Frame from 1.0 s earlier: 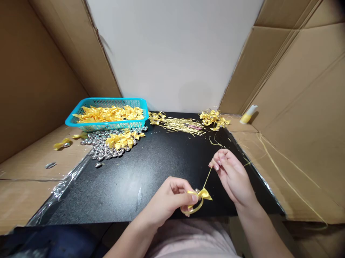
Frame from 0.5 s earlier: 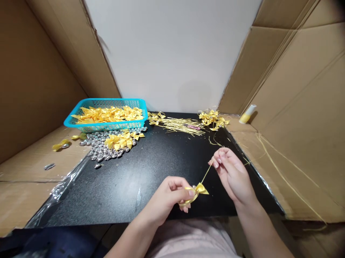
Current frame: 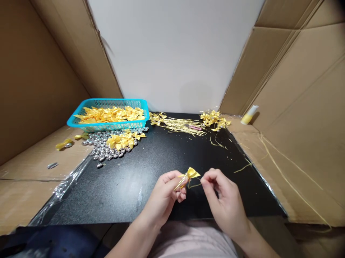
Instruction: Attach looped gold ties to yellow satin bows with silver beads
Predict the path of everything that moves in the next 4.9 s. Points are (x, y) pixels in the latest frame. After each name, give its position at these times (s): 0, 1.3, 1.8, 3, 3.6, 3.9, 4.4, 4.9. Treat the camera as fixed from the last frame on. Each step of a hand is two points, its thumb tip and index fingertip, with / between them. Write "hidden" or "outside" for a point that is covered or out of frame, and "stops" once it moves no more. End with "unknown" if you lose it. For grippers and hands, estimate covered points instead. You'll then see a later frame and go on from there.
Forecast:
yellow satin bow with gold loop, tie and silver bead: (189, 176) (190, 178) (191, 180) (192, 180) stops
left hand: (190, 176)/(181, 188) (190, 179)/(182, 190) (190, 183)/(182, 193) (192, 182)/(183, 193) (193, 185)/(184, 193) stops

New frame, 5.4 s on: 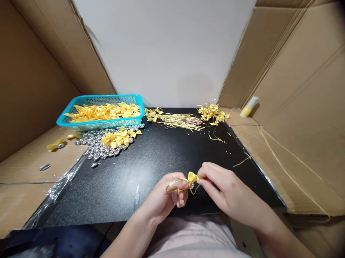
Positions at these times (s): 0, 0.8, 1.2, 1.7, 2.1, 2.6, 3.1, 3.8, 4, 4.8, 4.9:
yellow satin bow with gold loop, tie and silver bead: (191, 178) (191, 178) (190, 176) (191, 176) (195, 175) (195, 175) (195, 175) (194, 173) (188, 166) stops
left hand: (190, 184)/(181, 191) (191, 183)/(184, 192) (190, 179)/(183, 189) (193, 178)/(187, 190) (195, 179)/(191, 191) (195, 178)/(187, 189) (195, 177)/(185, 187) (193, 175)/(183, 186) (190, 169)/(180, 182) (188, 168)/(177, 180) (188, 169)/(177, 181)
right hand: (201, 179)/(202, 189) (195, 180)/(196, 187) (195, 178)/(195, 183) (194, 178)/(194, 184) (195, 180)/(195, 184) (197, 180)/(199, 184) (199, 180)/(207, 187) (202, 180)/(206, 184) (210, 178)/(213, 182) (195, 171)/(197, 182) (195, 171)/(195, 182)

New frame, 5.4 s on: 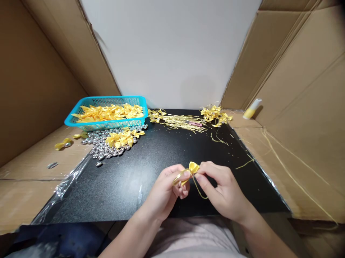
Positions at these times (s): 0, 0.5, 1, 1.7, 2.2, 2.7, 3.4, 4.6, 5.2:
yellow satin bow with gold loop, tie and silver bead: (192, 170) (193, 176) (189, 190) (188, 192) (189, 190) (189, 190) (189, 190) (191, 192) (192, 193)
left hand: (193, 172)/(182, 185) (193, 180)/(183, 188) (190, 193)/(185, 195) (191, 196)/(183, 196) (190, 193)/(181, 195) (190, 194)/(182, 194) (189, 196)/(182, 195) (192, 198)/(186, 198) (191, 197)/(187, 199)
right hand: (197, 175)/(198, 186) (200, 180)/(207, 194) (200, 193)/(200, 207) (203, 195)/(205, 209) (203, 194)/(205, 208) (201, 194)/(205, 208) (200, 194)/(203, 210) (202, 197)/(201, 215) (200, 197)/(196, 211)

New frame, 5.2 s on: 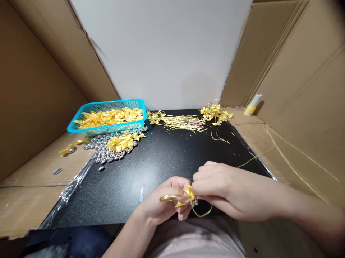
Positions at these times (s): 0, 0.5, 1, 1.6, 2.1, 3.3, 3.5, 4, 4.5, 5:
yellow satin bow with gold loop, tie and silver bead: (190, 194) (190, 194) (191, 193) (193, 192) (194, 191) (195, 191) (195, 189) (195, 187) (193, 178) (190, 173)
left hand: (190, 199)/(186, 201) (191, 199)/(187, 205) (191, 198)/(190, 202) (194, 199)/(195, 204) (196, 198)/(195, 204) (196, 197)/(195, 203) (195, 195)/(197, 200) (199, 192)/(194, 199) (196, 181)/(186, 191) (194, 176)/(185, 187)
right hand: (197, 198)/(195, 212) (197, 196)/(204, 209) (204, 190)/(202, 207) (200, 190)/(206, 206) (201, 190)/(214, 203) (201, 188)/(213, 202) (200, 187)/(214, 200) (207, 181)/(212, 198) (201, 178)/(200, 179) (200, 174)/(197, 178)

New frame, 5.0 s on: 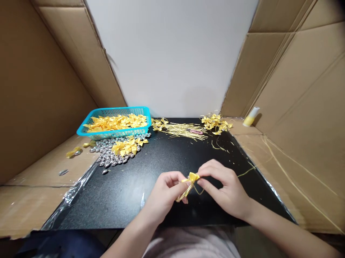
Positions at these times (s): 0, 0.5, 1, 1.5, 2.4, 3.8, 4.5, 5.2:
yellow satin bow with gold loop, tie and silver bead: (192, 179) (192, 177) (192, 175) (187, 168) (185, 167) (194, 178) (196, 178) (198, 180)
left hand: (196, 181)/(187, 193) (194, 181)/(191, 194) (195, 177)/(188, 188) (188, 170)/(183, 181) (185, 168)/(181, 178) (197, 179)/(191, 190) (198, 179)/(199, 191) (201, 183)/(200, 194)
right hand: (201, 180)/(199, 184) (201, 182)/(192, 180) (207, 191)/(199, 199) (194, 217)/(197, 218) (235, 219)/(237, 214) (227, 190)/(227, 189) (224, 181)/(224, 179) (211, 188)/(209, 194)

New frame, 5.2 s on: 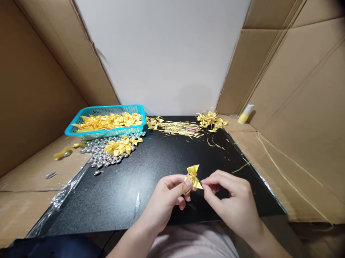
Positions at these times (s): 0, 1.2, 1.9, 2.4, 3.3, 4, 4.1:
left hand: (196, 181)/(196, 192) (193, 181)/(191, 181) (194, 181)/(192, 181) (194, 178)/(191, 179) (194, 185)/(191, 184) (194, 184)/(190, 184) (193, 184)/(190, 186)

